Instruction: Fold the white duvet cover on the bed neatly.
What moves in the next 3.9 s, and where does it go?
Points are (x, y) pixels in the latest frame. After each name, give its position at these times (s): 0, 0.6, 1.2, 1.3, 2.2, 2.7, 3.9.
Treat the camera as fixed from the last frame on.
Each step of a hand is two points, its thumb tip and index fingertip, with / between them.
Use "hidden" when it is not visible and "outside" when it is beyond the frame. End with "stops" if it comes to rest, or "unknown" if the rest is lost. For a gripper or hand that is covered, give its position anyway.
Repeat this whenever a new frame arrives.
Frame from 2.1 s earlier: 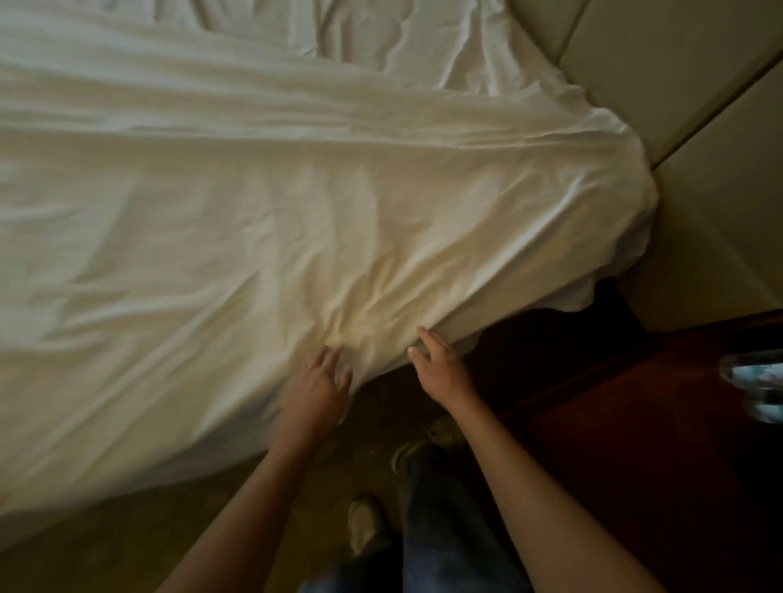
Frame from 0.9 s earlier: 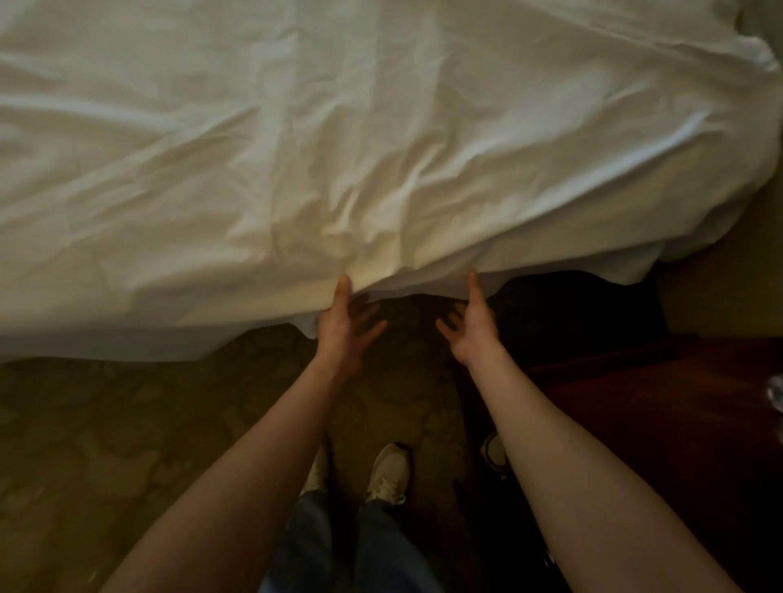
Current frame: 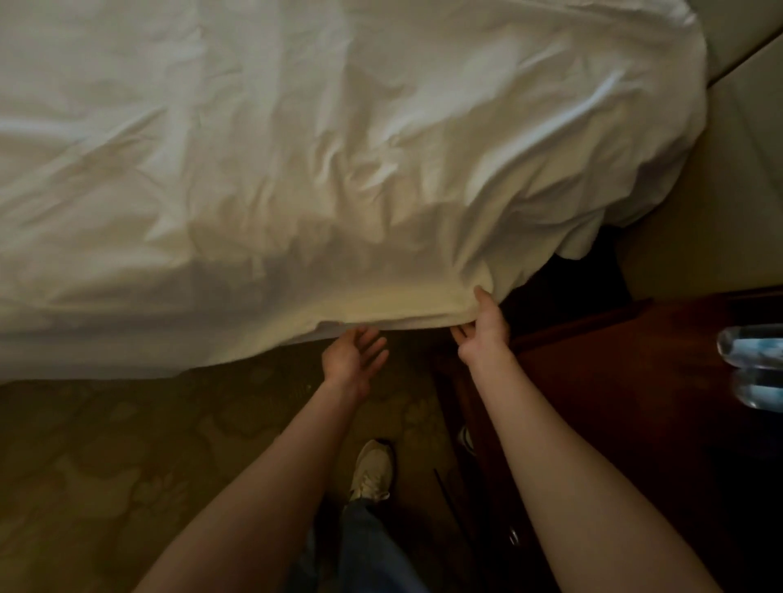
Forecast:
white duvet cover: (318, 165) (337, 166) (360, 169) (360, 171) (312, 170) (217, 173) (53, 199)
left hand: (356, 332)/(366, 334) (436, 312)/(432, 315) (412, 333)/(410, 339) (399, 334)/(399, 335) (288, 332)/(298, 328) (198, 378)/(230, 363) outside
right hand: (469, 286)/(472, 296) (523, 280)/(522, 278) (606, 277)/(607, 278) (610, 288)/(612, 288) (433, 337)/(435, 337) (246, 364)/(264, 352) (22, 469)/(73, 429)

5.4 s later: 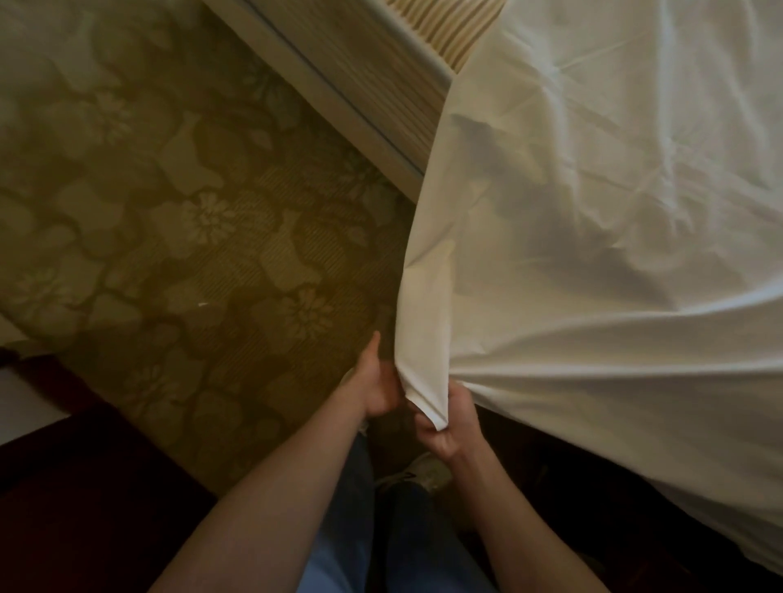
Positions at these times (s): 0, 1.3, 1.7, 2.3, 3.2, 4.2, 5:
white duvet cover: (606, 232) outside stops
left hand: (383, 328)/(429, 360) (394, 363)/(396, 363) (468, 314)/(435, 274) unknown
right hand: (418, 368)/(406, 368) (451, 409)/(445, 407) (528, 339)/(538, 312) unknown

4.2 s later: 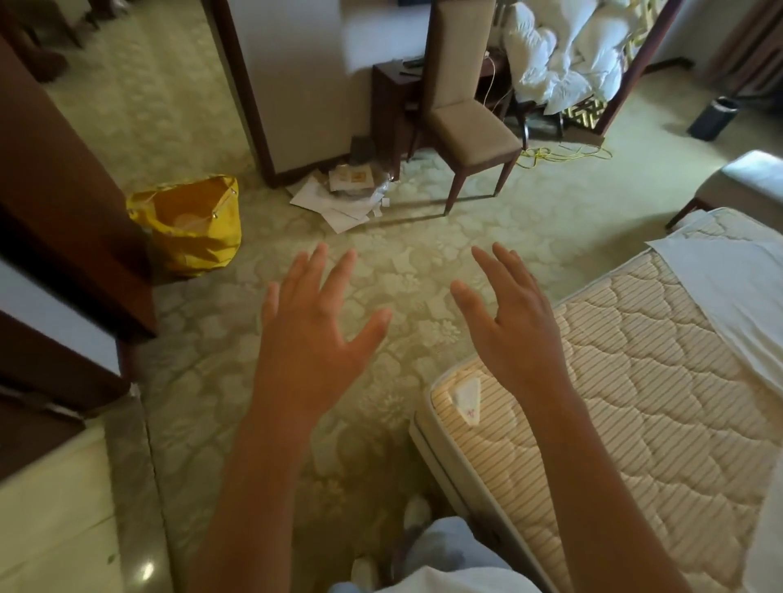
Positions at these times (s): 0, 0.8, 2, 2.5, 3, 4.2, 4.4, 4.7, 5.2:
white duvet cover: (740, 300) (740, 300) (740, 300) (740, 300) (740, 300) outside outside outside outside
left hand: (385, 304)/(350, 244) (416, 91)/(403, 74) (629, 46)/(640, 46) (700, 52)/(707, 50) (724, 113)/(728, 122) (694, 214)/(688, 214) (733, 193)/(726, 195) outside/(777, 172) outside
right hand: (458, 280)/(474, 243) (455, 74)/(467, 72) (650, 45)/(669, 62) (730, 44)/(746, 61) (729, 119)/(738, 135) (692, 231)/(688, 228) (731, 212)/(729, 209) outside/(782, 186) outside

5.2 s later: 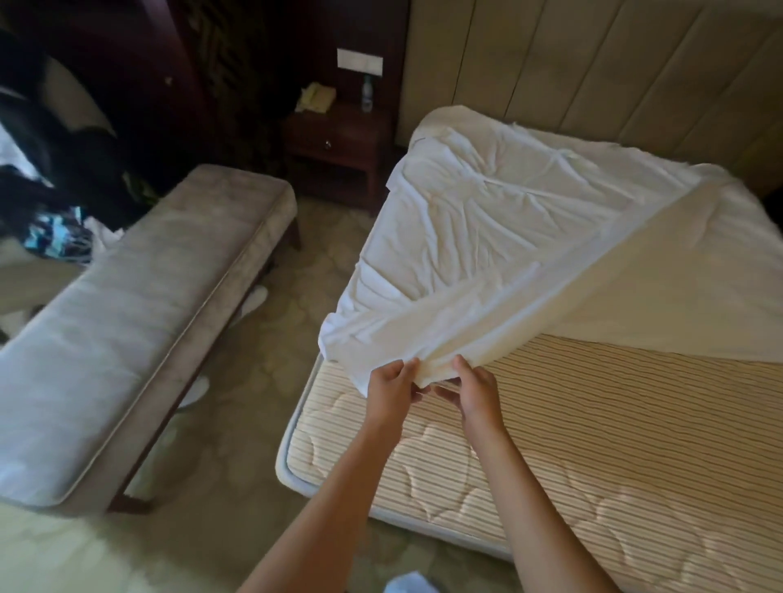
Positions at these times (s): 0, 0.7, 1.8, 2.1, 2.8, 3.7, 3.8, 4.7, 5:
white duvet cover: (575, 251) (490, 192) (443, 126) (444, 117) (463, 108) (464, 64) (463, 62) (476, 69) (474, 69)
left hand: (413, 361)/(427, 377) (323, 239)/(330, 257) (305, 85)/(307, 87) (315, 63)/(316, 63) (368, 33)/(370, 36) (396, 17)/(396, 21) (398, 14)/(396, 20) (415, 33)/(415, 41) (417, 33)/(415, 43)
right hand: (455, 360)/(439, 361) (358, 238)/(348, 235) (346, 101)/(347, 108) (352, 77)/(354, 84) (398, 45)/(399, 52) (413, 10)/(410, 18) (415, 13)/(413, 20) (430, 39)/(430, 45) (437, 37)/(437, 35)

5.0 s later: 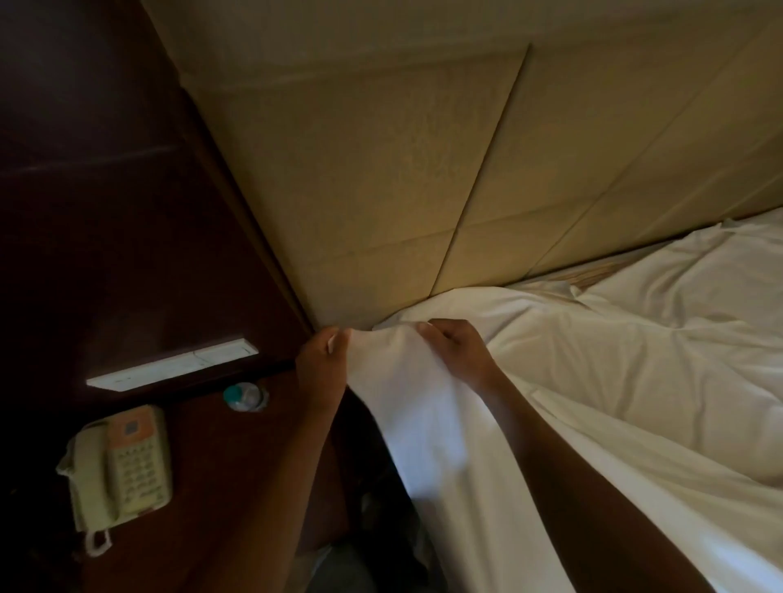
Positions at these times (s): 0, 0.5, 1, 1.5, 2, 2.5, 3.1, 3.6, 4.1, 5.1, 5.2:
white duvet cover: (606, 422) (576, 394) (588, 392) (559, 376) (513, 377) (504, 381) (488, 382) (508, 386) (561, 384) (691, 411) (689, 408)
left hand: (345, 327)/(346, 336) (391, 323)/(396, 332) (360, 316)/(368, 322) (350, 328)/(355, 339) (355, 357)/(341, 364) (379, 379)/(380, 382) (358, 372)/(344, 378) (418, 353)/(416, 344) (462, 344)/(455, 329) (588, 384)/(584, 369) (588, 381)/(580, 373)
right hand: (420, 324)/(438, 351) (405, 305)/(404, 332) (424, 359)/(426, 347) (437, 313)/(437, 320) (418, 314)/(418, 317) (427, 322)/(436, 341) (420, 321)/(428, 313) (441, 308)/(444, 309) (510, 344)/(509, 340) (648, 387)/(659, 411) (649, 387)/(645, 404)

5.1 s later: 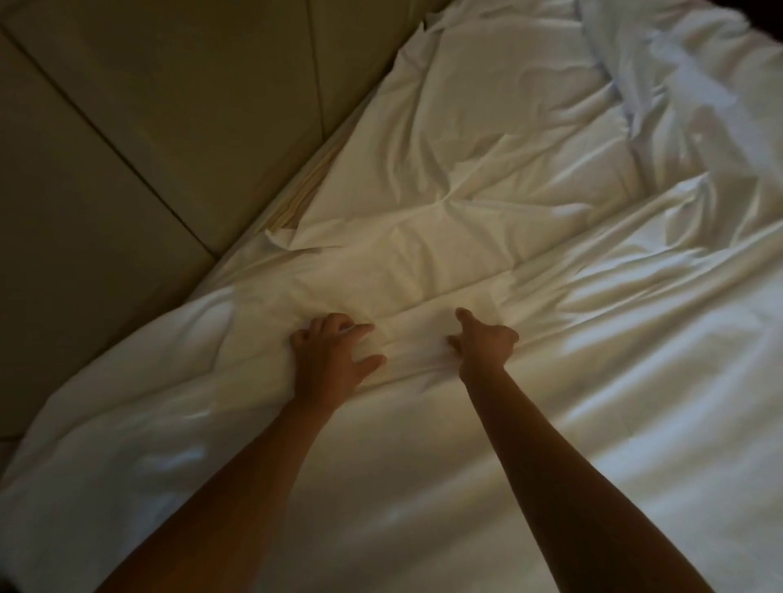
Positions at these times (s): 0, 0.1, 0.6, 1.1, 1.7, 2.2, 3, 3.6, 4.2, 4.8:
white duvet cover: (514, 318) (510, 315) (478, 267) (462, 214) (479, 201) (478, 206) (447, 154) (421, 172) (423, 195) (417, 183)
left hand: (383, 365)/(370, 341) (380, 364)/(369, 351) (354, 300)/(350, 310) (312, 217)/(304, 224) (343, 195)/(356, 212) (334, 199)/(341, 214) (294, 91)/(285, 77) (289, 232)/(296, 211) (273, 241)/(267, 226) (297, 205)/(293, 182)
right hand: (455, 308)/(488, 328) (457, 307)/(468, 330) (423, 250)/(414, 278) (368, 184)/(370, 208) (386, 194)/(373, 213) (387, 218)/(383, 239) (346, 122)/(339, 140) (311, 143)/(316, 159) (325, 201)/(340, 181) (337, 171)/(349, 150)

